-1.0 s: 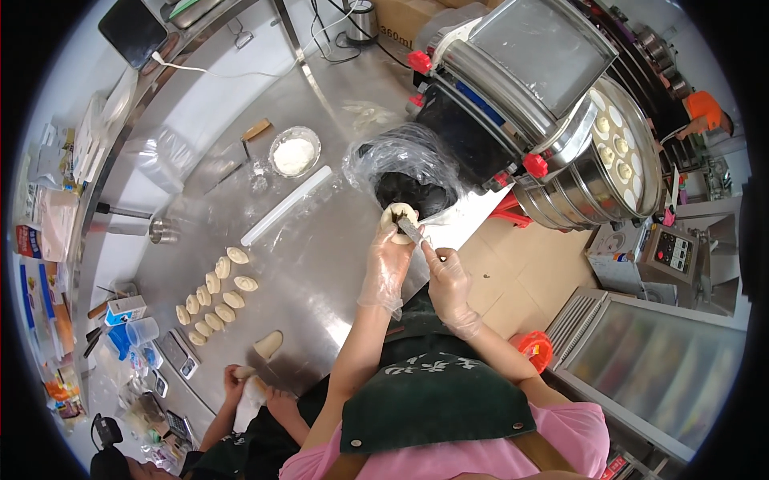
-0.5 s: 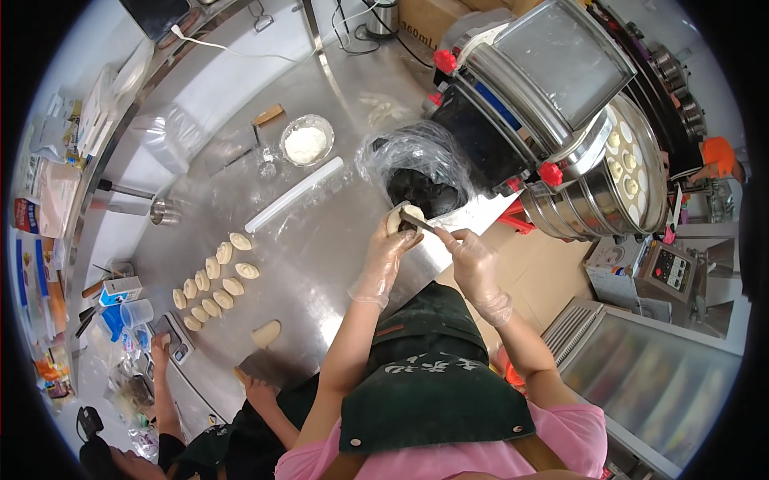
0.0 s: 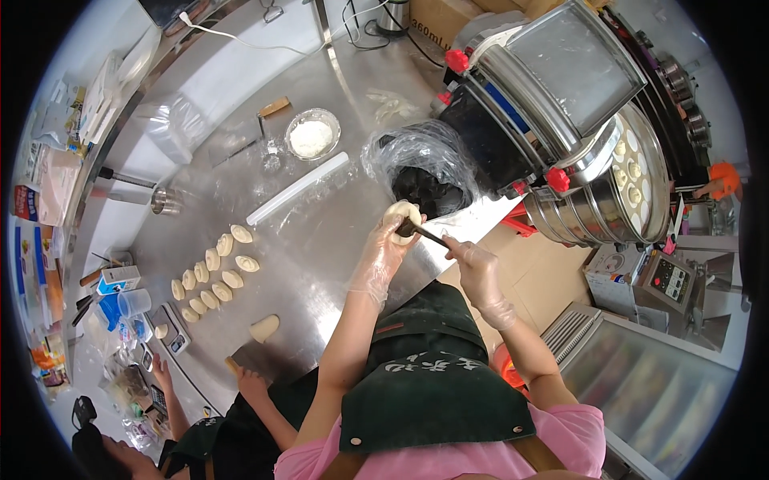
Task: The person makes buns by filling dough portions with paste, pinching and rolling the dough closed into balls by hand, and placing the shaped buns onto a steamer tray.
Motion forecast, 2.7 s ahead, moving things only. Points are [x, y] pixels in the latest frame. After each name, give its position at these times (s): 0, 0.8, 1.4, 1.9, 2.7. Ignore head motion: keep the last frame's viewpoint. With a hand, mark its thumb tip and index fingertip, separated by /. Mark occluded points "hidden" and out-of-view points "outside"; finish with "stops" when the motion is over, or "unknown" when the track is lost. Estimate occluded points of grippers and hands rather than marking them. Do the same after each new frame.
dough wrapper with dark paste: [401, 221] [386, 220] [383, 221] [364, 234] [386, 218]
metal filling spatula: [428, 234] [410, 233] [416, 212] [426, 199] [400, 219]
left hand: [399, 214]/[408, 205] [385, 222]/[381, 207] [390, 226]/[383, 208] [372, 240]/[365, 222] [364, 210]/[383, 203]
right hand: [453, 256]/[444, 240] [444, 255]/[428, 234] [448, 235]/[435, 216] [449, 219]/[437, 200] [431, 248]/[415, 227]

